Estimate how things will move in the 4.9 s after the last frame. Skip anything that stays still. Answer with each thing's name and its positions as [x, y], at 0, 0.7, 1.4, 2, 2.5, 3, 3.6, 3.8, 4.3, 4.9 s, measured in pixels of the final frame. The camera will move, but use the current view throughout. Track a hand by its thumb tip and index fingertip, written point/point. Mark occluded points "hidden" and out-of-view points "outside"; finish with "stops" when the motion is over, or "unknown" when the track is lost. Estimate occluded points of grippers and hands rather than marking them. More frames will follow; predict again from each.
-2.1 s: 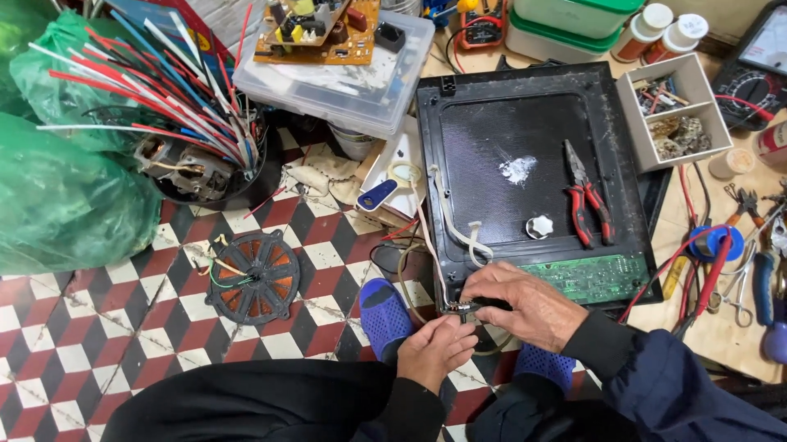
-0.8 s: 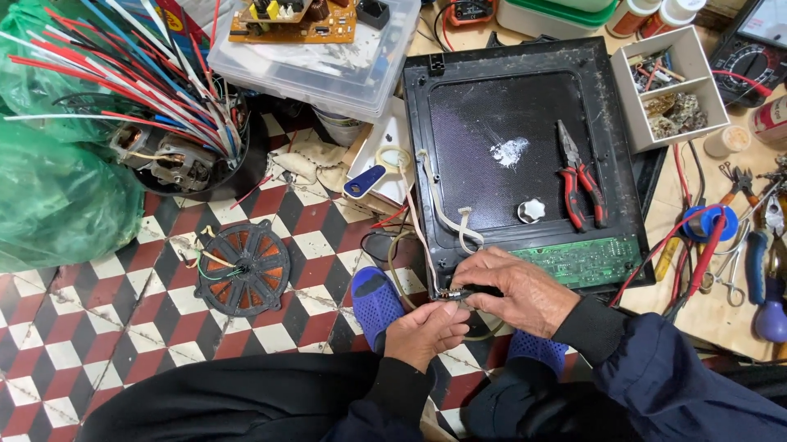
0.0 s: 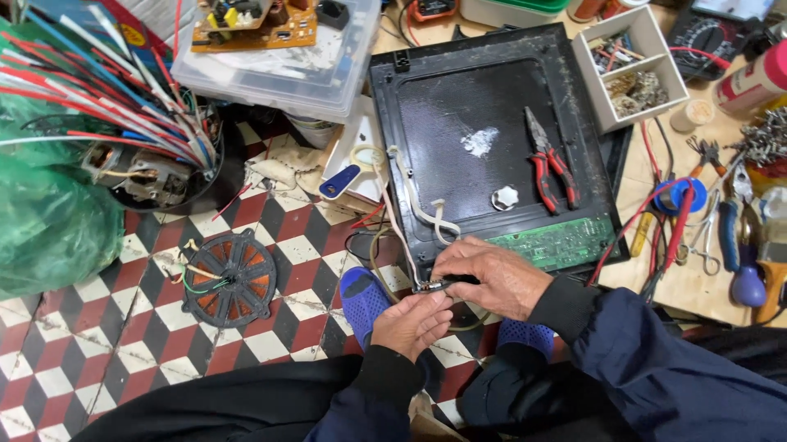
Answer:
small metal rotary potentiometer with ribbon wire: [434, 287] [436, 284] [433, 280] hidden hidden [440, 271] [443, 283] [440, 284] [439, 279] [434, 273]
left hand: [433, 300]/[436, 297] [430, 301]/[437, 300] [434, 195]/[426, 195] [508, 183]/[499, 190] [503, 185]/[495, 188] [403, 319]/[400, 324] [441, 325]/[434, 305] [444, 321]/[440, 308] [437, 324]/[432, 321] [423, 293]/[423, 286]
right hand: [456, 293]/[437, 281] [458, 291]/[438, 280] [462, 289]/[437, 278] [465, 291]/[446, 285] [460, 284]/[462, 284] [463, 278]/[443, 268] [464, 291]/[444, 279] [464, 288]/[442, 279] [462, 285]/[442, 274] [455, 282]/[438, 270]

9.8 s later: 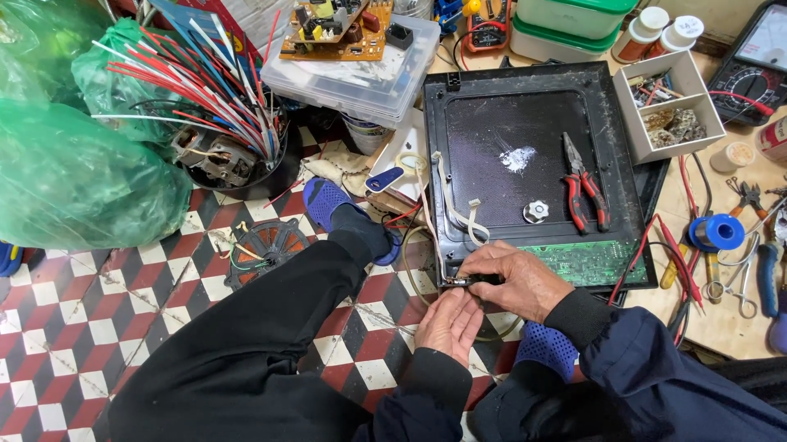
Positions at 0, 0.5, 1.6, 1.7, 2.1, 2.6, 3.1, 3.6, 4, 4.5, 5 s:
left hand: [452, 296]/[455, 292] [440, 293]/[457, 291] [549, 212]/[541, 201] [544, 211]/[538, 204] [551, 197]/[547, 199] [437, 315]/[438, 310] [444, 300]/[445, 295] [445, 298]/[446, 297] [446, 296]/[451, 291] stops
right hand: [477, 291]/[461, 279] [476, 290]/[461, 280] [489, 284]/[480, 270] [489, 286]/[481, 271] [481, 286]/[472, 269] [476, 291]/[460, 278] [464, 290]/[451, 277] stops

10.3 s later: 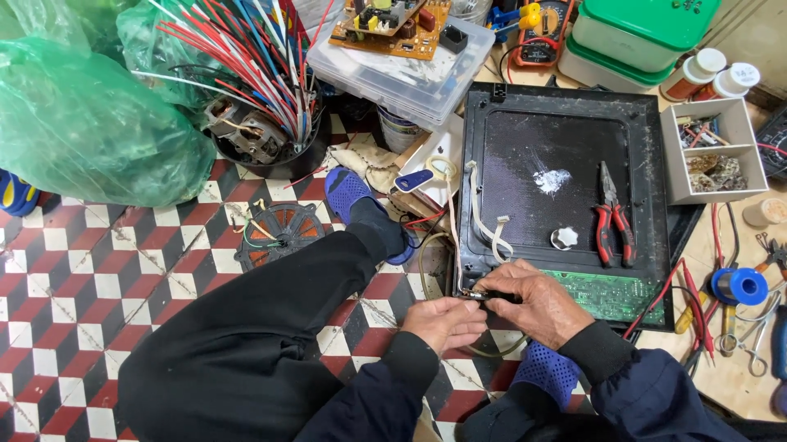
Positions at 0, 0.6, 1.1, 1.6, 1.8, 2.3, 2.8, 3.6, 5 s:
left hand: [476, 304]/[473, 307] [474, 305]/[468, 307] [463, 305]/[474, 276] [471, 298]/[472, 287] [469, 298]/[474, 286] [469, 300]/[477, 287] [468, 301]/[478, 290] [466, 299]/[478, 286] [464, 293]/[473, 284]
right hand: [491, 304]/[477, 286] [495, 306]/[478, 290] [499, 306]/[481, 290] [497, 305]/[482, 287] [507, 310]/[505, 275] [490, 320]/[482, 311] [483, 312]/[478, 307] [486, 312]/[481, 307] [475, 310]/[466, 307]

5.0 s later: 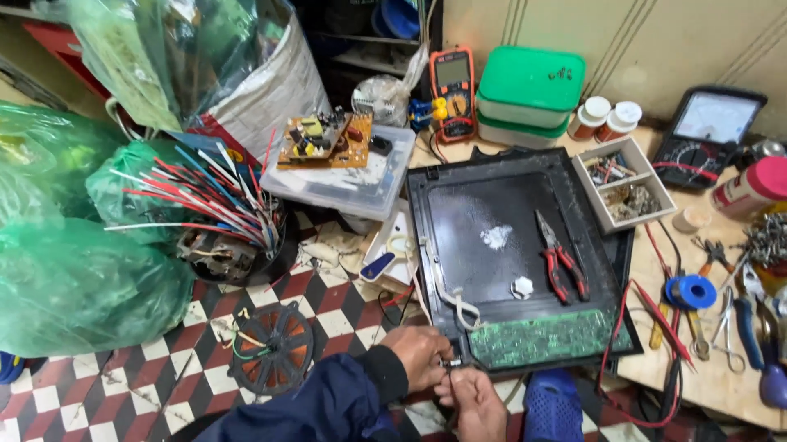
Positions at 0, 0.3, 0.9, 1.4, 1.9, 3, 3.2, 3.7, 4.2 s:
right hand: [459, 381]/[450, 379] [464, 380]/[447, 378] [462, 379]/[447, 379] [455, 382]/[441, 384] [453, 384]/[440, 387] [451, 386]/[440, 389] [457, 384]/[440, 384] [445, 390]/[441, 390] [455, 386]/[439, 387]

